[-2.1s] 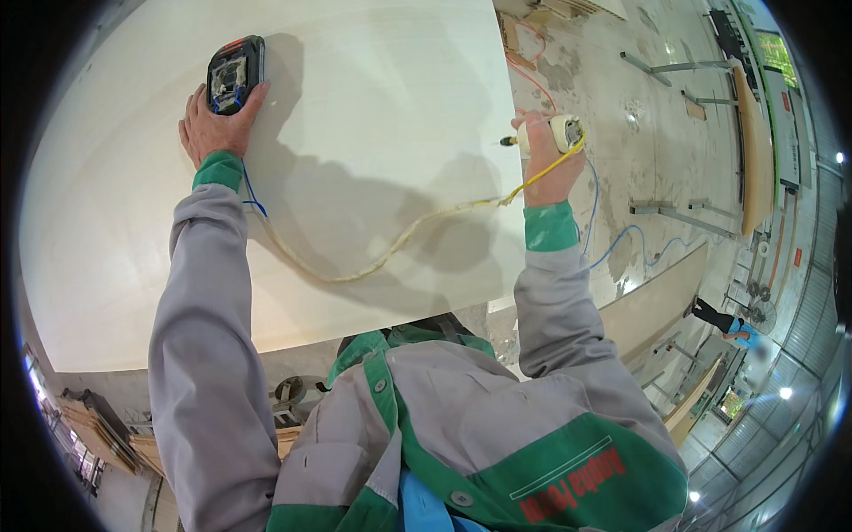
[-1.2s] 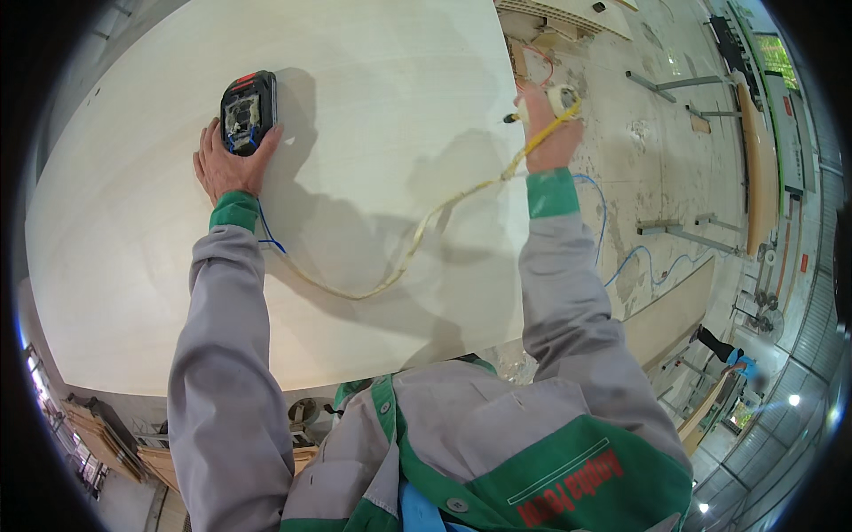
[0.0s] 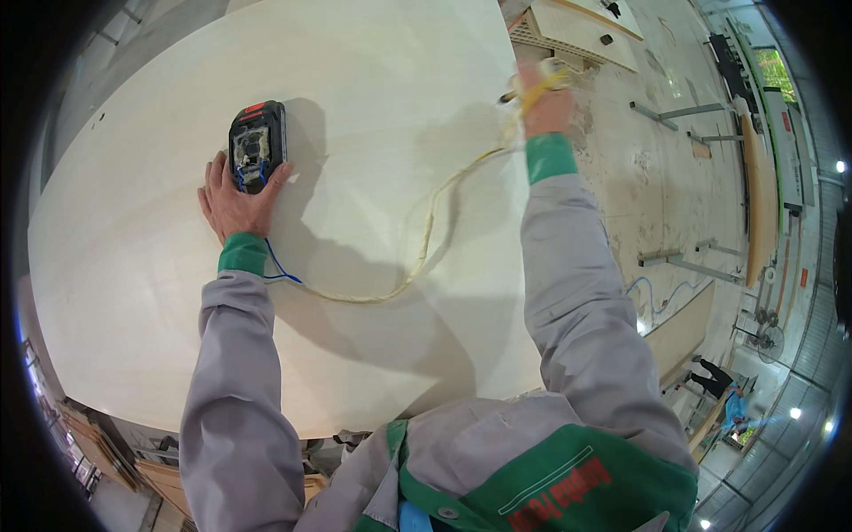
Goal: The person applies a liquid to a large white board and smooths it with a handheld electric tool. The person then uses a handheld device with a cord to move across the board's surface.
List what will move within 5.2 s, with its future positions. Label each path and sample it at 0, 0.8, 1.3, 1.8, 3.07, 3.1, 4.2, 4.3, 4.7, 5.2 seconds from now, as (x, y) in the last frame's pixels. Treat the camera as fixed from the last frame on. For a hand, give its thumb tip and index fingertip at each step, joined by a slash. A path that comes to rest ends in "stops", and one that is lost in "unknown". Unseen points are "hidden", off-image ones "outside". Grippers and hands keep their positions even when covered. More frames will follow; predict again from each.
black and red battery pack: (257, 145) (259, 151) (260, 156) (259, 158) (252, 146) (252, 145) (158, 291) (154, 285) (133, 289) (130, 309)
small white corded rotary tool: (539, 82) (536, 30) (514, 13) outside (623, 277) (621, 303) (435, 418) (436, 417) (446, 437) (475, 423)
left hand: (285, 169)/(228, 154) (287, 180)/(231, 159) (288, 190)/(234, 163) (290, 196)/(234, 164) (280, 170)/(221, 154) (280, 169)/(222, 152) (178, 304)/(146, 290) (174, 296)/(143, 291) (161, 293)/(132, 295) (144, 321)/(118, 319)
right hand: (512, 71)/(524, 73) (511, 16)/(518, 18) outside/(508, 2) outside (632, 259)/(619, 246) (631, 287)/(620, 272) (420, 409)/(426, 399) (424, 408)/(429, 399) (440, 425)/(448, 421) (468, 416)/(473, 401)

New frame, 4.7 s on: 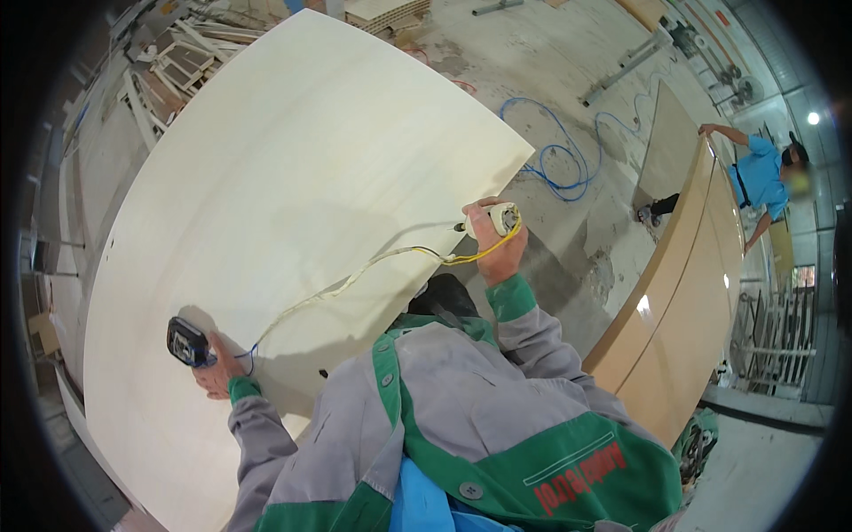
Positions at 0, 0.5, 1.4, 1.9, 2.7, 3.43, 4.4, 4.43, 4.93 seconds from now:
black and red battery pack: (188, 343) (186, 340) (186, 340) (192, 336) (269, 356) (260, 334) (256, 336) stops
small white corded rotary tool: (491, 221) (496, 185) (474, 259) (447, 260) (469, 236) (436, 230) (398, 219) (397, 219) (371, 185)
left hand: (215, 334)/(192, 365) (204, 347)/(183, 376) (244, 376)/(216, 366) (213, 346)/(172, 326) (287, 351)/(247, 343) (242, 319)/(226, 336) stops
right hand: (474, 209)/(479, 206) (481, 177)/(480, 174) (454, 253)/(458, 246) (421, 255)/(431, 246) (444, 237)/(452, 230) (413, 241)/(418, 236) (376, 227)/(382, 220) (375, 228)/(381, 222) (348, 203)/(354, 197)

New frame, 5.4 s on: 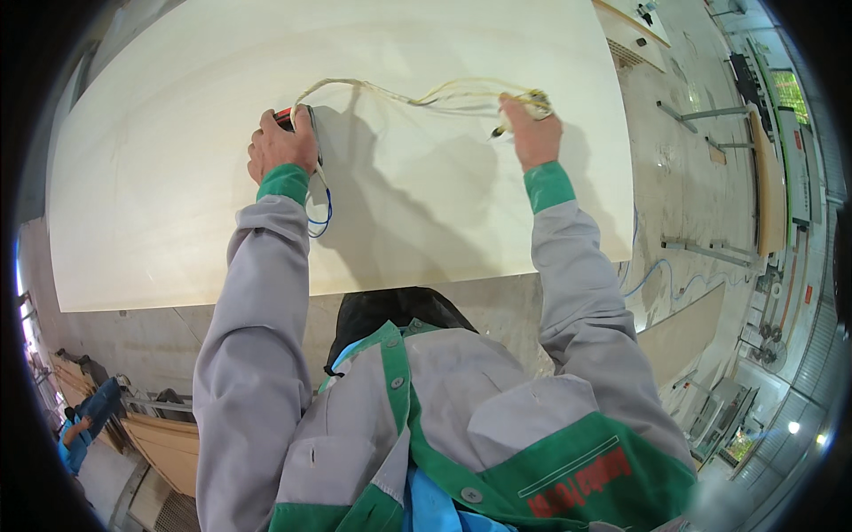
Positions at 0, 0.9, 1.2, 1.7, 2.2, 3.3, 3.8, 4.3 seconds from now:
black and red battery pack: (296, 130) (295, 128) (295, 127) (294, 124) (294, 122) (290, 116) stops
small white corded rotary tool: (526, 110) (518, 87) (512, 79) (496, 76) (508, 50) (492, 38) (490, 26) (491, 2)
right hand: (498, 101)/(503, 102) (496, 74)/(501, 76) (486, 69)/(494, 70) (478, 62)/(486, 62) (476, 48)/(487, 47) (469, 26)/(481, 24) (471, 15)/(487, 13) outside

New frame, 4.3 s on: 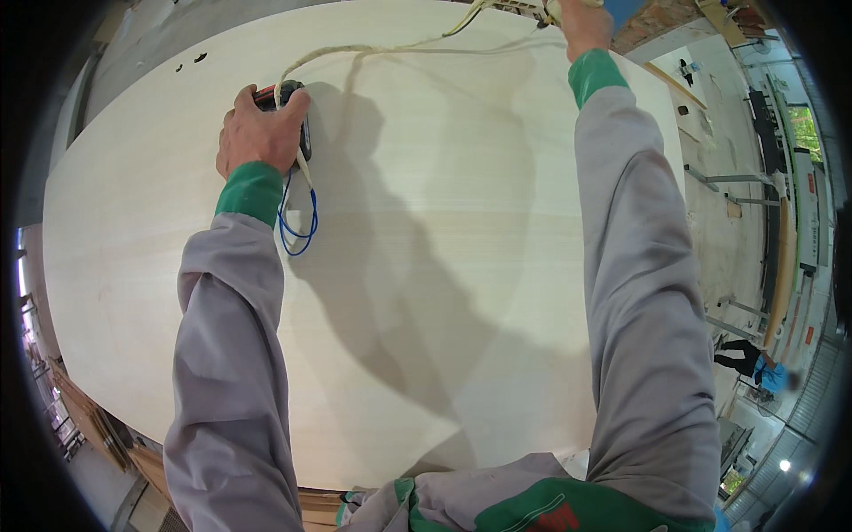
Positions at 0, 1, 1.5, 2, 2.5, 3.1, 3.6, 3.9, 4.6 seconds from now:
black and red battery pack: (282, 109) (245, 282) (248, 452) (266, 474) (268, 476) (262, 473) (264, 478) (261, 476) (259, 457)
small white corded rotary tool: (564, 7) (614, 226) (454, 522) outside outside outside (421, 522) (424, 516) (447, 504)
left hand: (300, 98)/(246, 92) (258, 290)/(219, 250) (254, 458)/(221, 432) (260, 481)/(235, 455) (261, 482)/(237, 457) (258, 480)/(236, 457) (257, 485)/(235, 461) (255, 483)/(233, 458) (256, 462)/(233, 435)
right hand: outside/(560, 6) (594, 210)/(589, 198) (433, 528)/(438, 518) outside outside/(415, 523) outside/(412, 522) (404, 521)/(411, 512) (404, 515)/(415, 505) (421, 504)/(433, 486)

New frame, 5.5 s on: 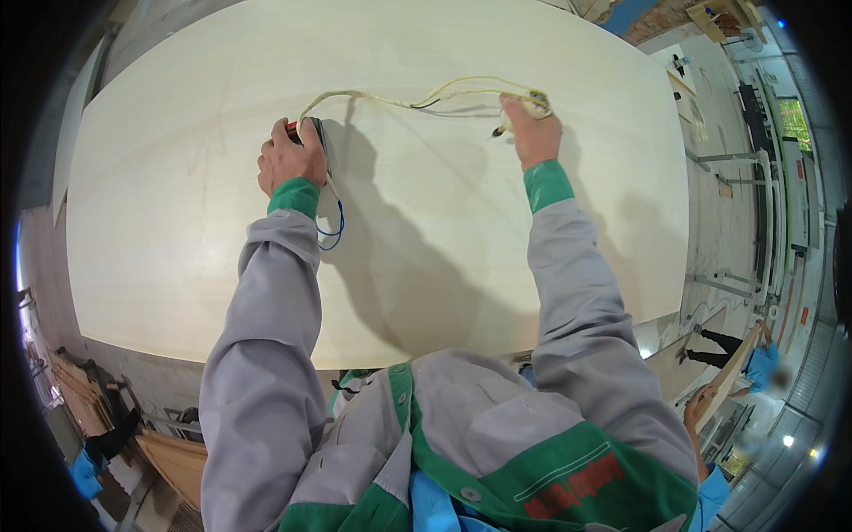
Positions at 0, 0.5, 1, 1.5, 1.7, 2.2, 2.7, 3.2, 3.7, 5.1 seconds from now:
black and red battery pack: (307, 137) (306, 136) (305, 135) (308, 133) (307, 131) (305, 126) (306, 126) (305, 124) (304, 122) (323, 161)
small white corded rotary tool: (526, 110) (509, 103) (514, 80) (511, 68) (497, 77) (505, 52) (501, 39) (492, 27) (516, 13) (528, 265)
right hand: (501, 100)/(504, 101) (492, 85)/(500, 90) (491, 70)/(497, 73) (482, 61)/(490, 64) (476, 65)/(487, 67) (479, 49)/(490, 51) (476, 29)/(489, 30) (475, 14)/(489, 17) outside/(506, 5) (508, 262)/(509, 265)

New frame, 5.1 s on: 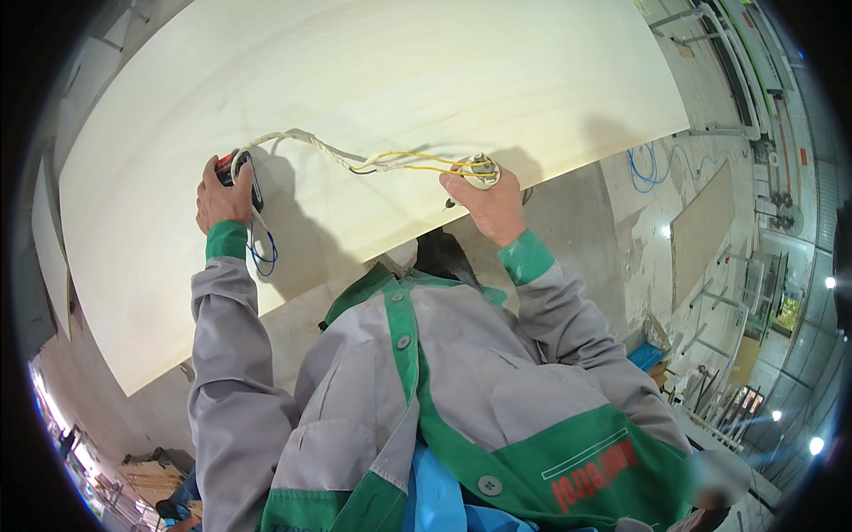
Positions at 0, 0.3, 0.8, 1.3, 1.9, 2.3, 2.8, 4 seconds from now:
black and red battery pack: (238, 176) (242, 178) (239, 166) (236, 164) (233, 162) stops
small white corded rotary tool: (474, 176) (465, 173) (445, 162) (447, 117) (423, 93) (407, 94) (399, 71) (389, 47)
left hand: (246, 165)/(212, 158) (248, 164)/(213, 164) (226, 145)/(210, 149) (222, 148)/(207, 154) stops
right hand: (447, 183)/(454, 184) (436, 182)/(444, 180) (416, 167)/(428, 167) (413, 123)/(424, 121) (388, 99)/(400, 97) (377, 95)/(392, 99) (366, 75)/(380, 76) (358, 48)/(373, 50)

